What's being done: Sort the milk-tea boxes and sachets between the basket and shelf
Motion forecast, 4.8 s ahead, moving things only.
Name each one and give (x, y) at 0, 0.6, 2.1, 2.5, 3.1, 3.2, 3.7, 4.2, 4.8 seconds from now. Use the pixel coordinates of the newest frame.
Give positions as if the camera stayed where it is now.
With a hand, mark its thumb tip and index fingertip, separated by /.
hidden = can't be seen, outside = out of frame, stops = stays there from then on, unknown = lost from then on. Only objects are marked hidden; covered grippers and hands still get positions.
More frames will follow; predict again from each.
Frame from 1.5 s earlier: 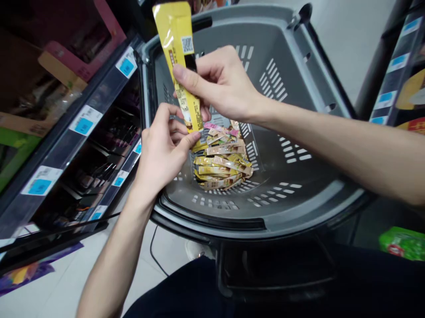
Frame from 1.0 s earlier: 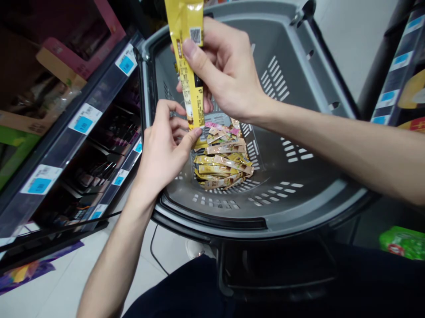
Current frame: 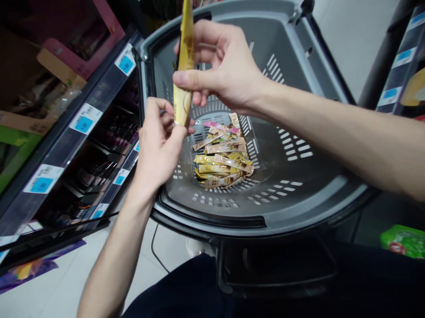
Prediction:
yellow milk-tea sachet: (184, 66) (202, 67) outside hidden hidden hidden hidden hidden hidden
left hand: (187, 123)/(186, 108) (190, 119)/(199, 118) outside outside (13, 225)/outside (9, 239)/outside (132, 144)/(141, 143) (211, 127)/(209, 124) (189, 96)/(184, 67)
right hand: (172, 80)/(181, 56) outside/(212, 67) unknown

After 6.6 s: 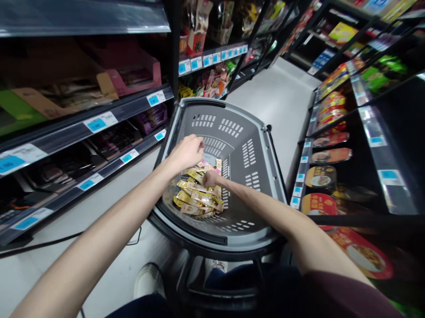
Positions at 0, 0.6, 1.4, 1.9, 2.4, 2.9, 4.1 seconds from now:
yellow milk-tea sachet: hidden (199, 122) (211, 135) (216, 135) (214, 134) (211, 132) (215, 139)
left hand: (200, 149)/(203, 149) (205, 133)/(202, 133) (210, 161)/(206, 152) (212, 164)/(202, 154) (208, 162)/(201, 153) (204, 154)/(202, 150) (212, 143)/(210, 144)

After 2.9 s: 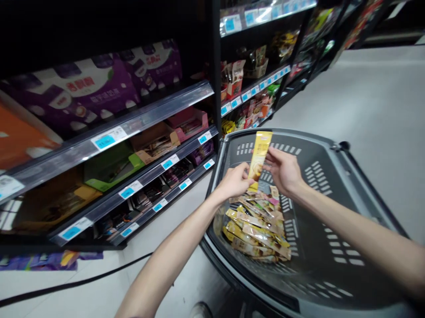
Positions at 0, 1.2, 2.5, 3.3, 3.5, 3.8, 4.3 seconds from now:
yellow milk-tea sachet: (258, 160) (264, 166) (268, 151) (265, 153) (260, 151) (258, 154) (262, 152)
left hand: (253, 182)/(251, 177) (261, 171)/(259, 171) (250, 156)/(245, 153) (242, 151)/(239, 151) (238, 150)/(235, 150) (240, 155)/(241, 151) (241, 163)/(239, 153)
right hand: (267, 147)/(261, 151) (260, 151)/(266, 153) (265, 148)/(265, 150) (262, 151)/(261, 150) (260, 150)/(261, 152) (266, 149)/(267, 149) (262, 154)/(264, 152)

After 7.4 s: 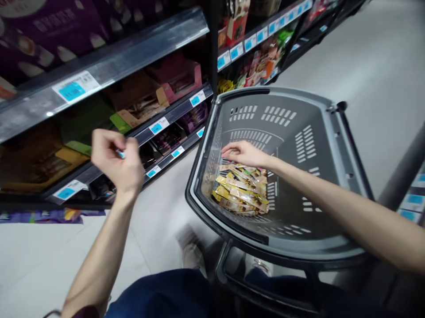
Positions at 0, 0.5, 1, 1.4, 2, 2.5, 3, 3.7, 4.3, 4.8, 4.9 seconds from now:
yellow milk-tea sachet: hidden hidden hidden hidden (256, 127) (245, 130) (246, 134) (244, 137) (242, 137) (244, 134) (244, 134)
left hand: (135, 142)/(125, 152) (248, 160)/(253, 156) (246, 166)/(250, 159) (245, 145)/(248, 133) (251, 139)/(247, 139) (246, 137)/(241, 137) (244, 133)/(240, 136) (243, 132)/(240, 136) (242, 134)/(239, 134) (244, 140)/(239, 134) (244, 140)/(238, 133)

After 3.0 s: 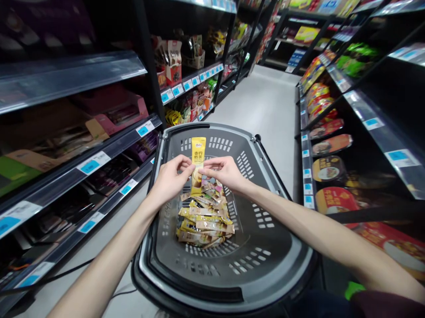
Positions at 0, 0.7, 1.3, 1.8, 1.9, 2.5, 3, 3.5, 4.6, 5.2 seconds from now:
left hand: (196, 166)/(194, 168) (195, 166)/(193, 168) (195, 167)/(192, 166) (198, 172)/(192, 166) (198, 172)/(192, 165) (202, 173)/(193, 162) (201, 174)/(189, 164) (197, 174)/(192, 166) (197, 175)/(193, 175) (200, 177)/(197, 170)

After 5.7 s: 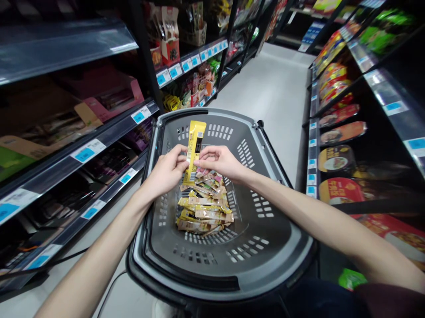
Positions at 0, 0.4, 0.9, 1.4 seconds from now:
yellow milk-tea sachet: (193, 155) (202, 142) (206, 145) (209, 145)
left hand: (190, 164)/(193, 156) (193, 159)/(194, 155) (186, 150)/(189, 143) (182, 148)/(186, 148)
right hand: (193, 166)/(198, 162) (200, 152)/(206, 151) (199, 148)/(197, 148) (198, 152)/(198, 150)

